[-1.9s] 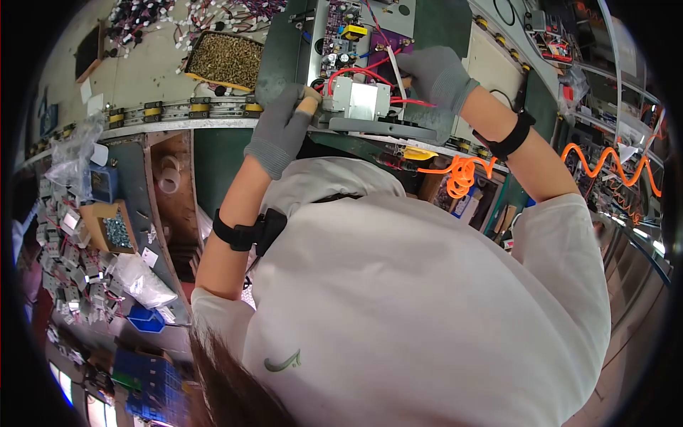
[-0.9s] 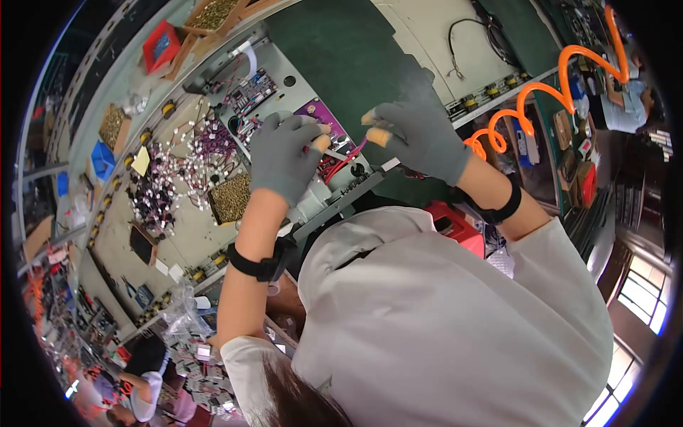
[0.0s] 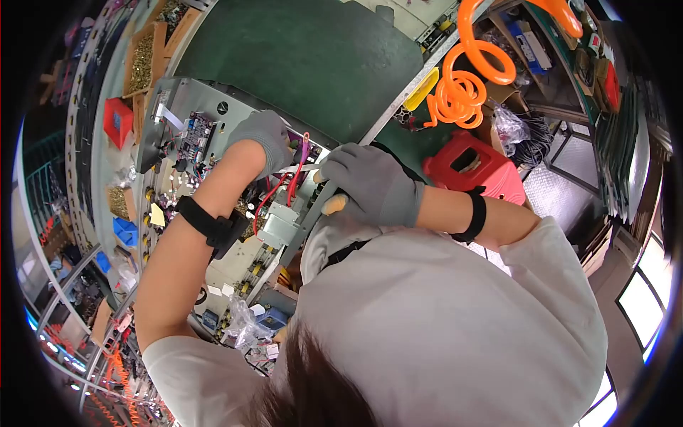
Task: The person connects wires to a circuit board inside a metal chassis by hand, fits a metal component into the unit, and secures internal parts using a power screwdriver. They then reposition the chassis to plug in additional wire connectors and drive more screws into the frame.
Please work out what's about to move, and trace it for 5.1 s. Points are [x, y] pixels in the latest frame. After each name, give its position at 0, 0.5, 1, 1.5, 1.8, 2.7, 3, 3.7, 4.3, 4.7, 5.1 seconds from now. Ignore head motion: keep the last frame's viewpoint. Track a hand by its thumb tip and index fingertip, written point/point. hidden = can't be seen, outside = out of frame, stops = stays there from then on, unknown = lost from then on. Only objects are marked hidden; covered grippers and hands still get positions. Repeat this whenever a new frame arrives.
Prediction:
grey metal chassis with circuit boards: [233, 155] [232, 163] [225, 170] [226, 164] [217, 174] [247, 142] [257, 128] [277, 89] [276, 91] [275, 94] [281, 93]
red and black wire harness with white connectors: hidden hidden hidden hidden hidden hidden hidden [215, 225] [234, 175] [283, 126] [312, 179]
left hand: [281, 151]/[276, 145] [276, 153]/[273, 144] [207, 257]/[200, 241] [299, 273]/[292, 267] [304, 285]/[298, 280] [237, 264]/[238, 265] [221, 246]/[220, 247] [218, 231]/[211, 226] [234, 180]/[228, 168] [281, 130]/[278, 115] [310, 180]/[313, 173]
right hand: [333, 200]/[327, 175] [342, 198]/[330, 176] [302, 228]/[282, 198] [288, 260]/[288, 241] [277, 262]/[279, 246] [289, 178]/[316, 175] [296, 150]/[327, 156] [331, 112]/[355, 115] [324, 113]/[349, 121] [326, 114]/[345, 127] [333, 111]/[349, 120]

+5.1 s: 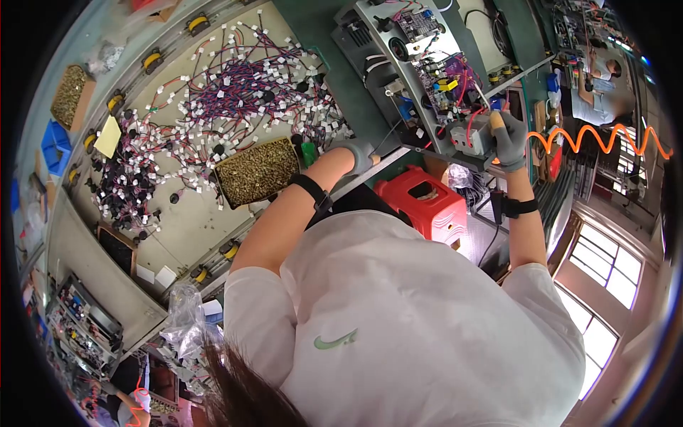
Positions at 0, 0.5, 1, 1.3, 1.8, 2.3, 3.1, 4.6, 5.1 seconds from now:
red and black wire harness with white connectors: [376, 157] [420, 134] [411, 130] [399, 124] [401, 125] [399, 125] [400, 126] [417, 143] [413, 144]
left hand: [379, 157]/[373, 152] [421, 127]/[421, 133] [407, 127]/[408, 125] [397, 130]/[400, 128] [395, 131]/[393, 120] [394, 132]/[398, 120] [388, 128]/[390, 123] [383, 143]/[386, 142] [372, 154]/[366, 155]
right hand: [494, 117]/[491, 127] [494, 114]/[492, 125] [495, 115]/[494, 123] [481, 132]/[485, 131] [403, 135]/[405, 138] [406, 126]/[401, 129] [413, 121]/[394, 132] [447, 175]/[450, 162] [455, 167]/[456, 151]

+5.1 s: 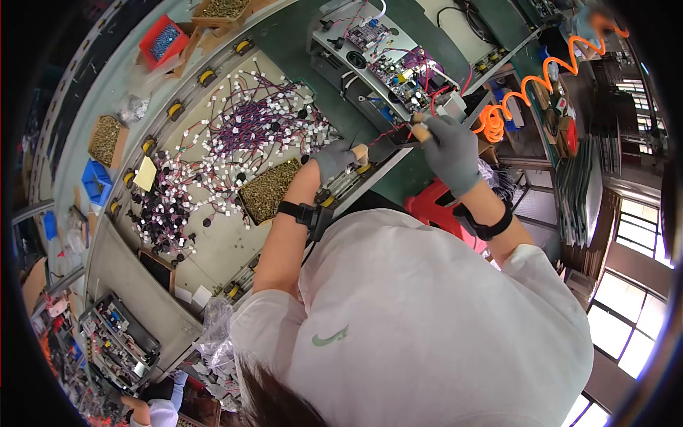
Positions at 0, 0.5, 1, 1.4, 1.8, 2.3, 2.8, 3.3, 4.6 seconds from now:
grey metal chassis with circuit boards: [391, 73] [391, 73] [391, 73] [391, 73] [387, 68] [383, 67] [373, 60] stops
red and black wire harness with white connectors: [388, 133] [392, 143] [393, 134] [348, 137] [334, 116] [329, 86] [354, 80] [325, 93] [340, 79]
left hand: [362, 154]/[360, 158] [390, 149]/[392, 136] [393, 140]/[396, 128] [359, 143]/[358, 123] [334, 117]/[337, 117] [335, 89]/[337, 82] [355, 81]/[355, 74] [329, 95]/[334, 91] [340, 83]/[340, 76]
right hand: [420, 137]/[417, 123] [414, 149]/[406, 136] [418, 146]/[414, 142] [355, 139]/[345, 124] [373, 101]/[366, 92] [374, 104]/[369, 95] [418, 54]/[411, 36] [369, 53]/[363, 47] [352, 91]/[358, 92]

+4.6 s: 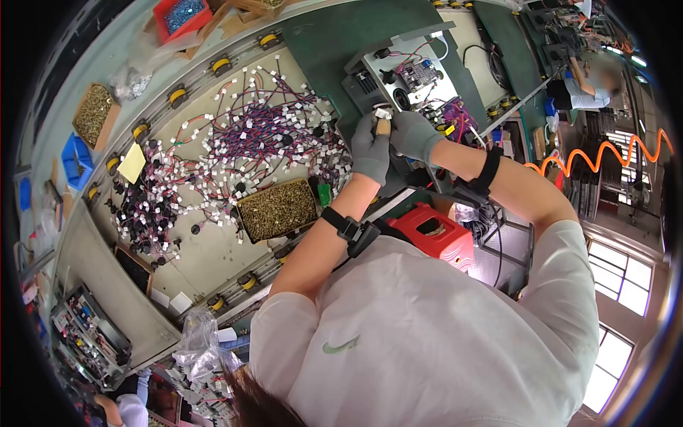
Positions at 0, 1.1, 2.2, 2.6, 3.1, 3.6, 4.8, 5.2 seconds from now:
grey metal chassis with circuit boards: [425, 112] [425, 112] [425, 112] [429, 109] [441, 113] [431, 113] stops
red and black wire harness with white connectors: [381, 115] hidden [361, 97] [404, 106] [425, 94] [423, 96] [412, 92] [416, 92]
left hand: [381, 121]/[381, 112] [392, 110]/[396, 105] [368, 107]/[366, 88] [402, 114]/[407, 96] [396, 101]/[405, 92] [384, 132]/[386, 119] [395, 118]/[393, 106] [398, 117]/[391, 101]
right hand: [389, 131]/[392, 132] [425, 95]/[427, 79] [440, 73]/[436, 64] [476, 88]/[472, 77] [472, 80]/[463, 71] [469, 93]/[468, 92] [435, 78]/[432, 75] [437, 76]/[437, 68]

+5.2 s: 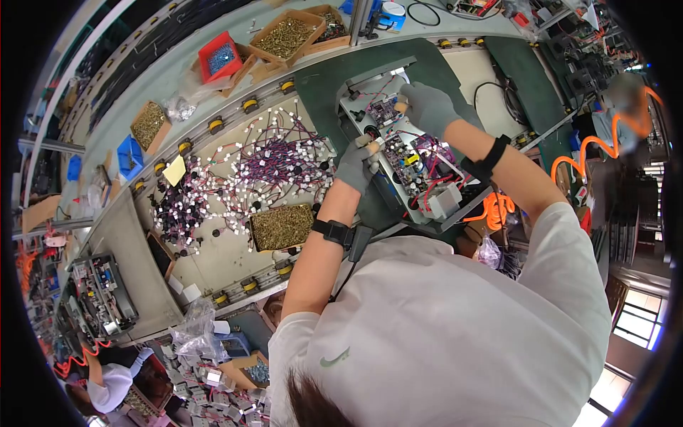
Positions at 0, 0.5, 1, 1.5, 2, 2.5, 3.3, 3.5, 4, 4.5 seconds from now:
left hand: [372, 148]/[370, 135] [374, 161]/[374, 145] [381, 145]/[359, 130] stops
right hand: [400, 107]/[403, 100] [375, 136]/[390, 127] [393, 117]/[380, 118] [394, 116]/[387, 112] [387, 116]/[386, 111] [387, 117]/[390, 110] [389, 116]/[396, 111] [401, 119]/[400, 114] [387, 113]/[390, 106] [396, 114]/[393, 106]

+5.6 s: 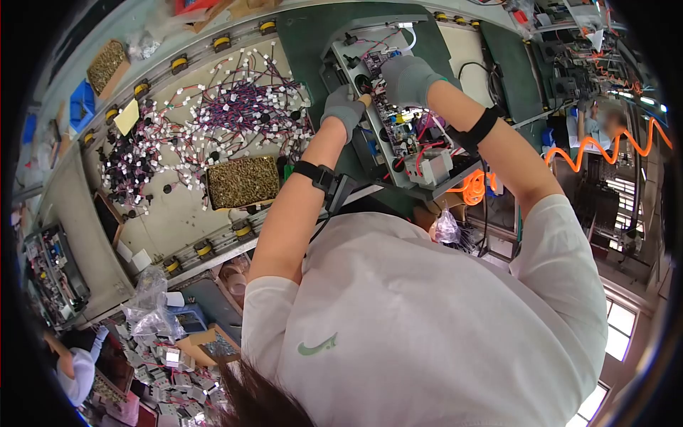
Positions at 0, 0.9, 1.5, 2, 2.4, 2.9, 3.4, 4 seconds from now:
grey metal chassis with circuit boards: [391, 107] [398, 105] [391, 105] [309, 135] [299, 134] [316, 126] [291, 124] [285, 128]
red and black wire harness with white connectors: [376, 77] [275, 103] [275, 103] [275, 103] [275, 103] [275, 103] hidden hidden
dark green work pallet: [376, 93] [394, 93] [390, 97] [335, 110] [333, 108] [328, 102] [297, 106] [297, 106]
left hand: [369, 102]/[355, 94] [359, 100]/[346, 96] [349, 100]/[343, 95] [261, 131]/[258, 124] [243, 123]/[244, 123] [262, 109]/[269, 107] [262, 82]/[269, 83] [259, 122]/[251, 111]
right hand: [395, 91]/[397, 85] [463, 160]/[483, 134] [457, 163]/[477, 144] [389, 212]/[396, 183] [345, 245]/[341, 226] [391, 191]/[396, 190] [393, 115]/[391, 98] [352, 150]/[380, 113]

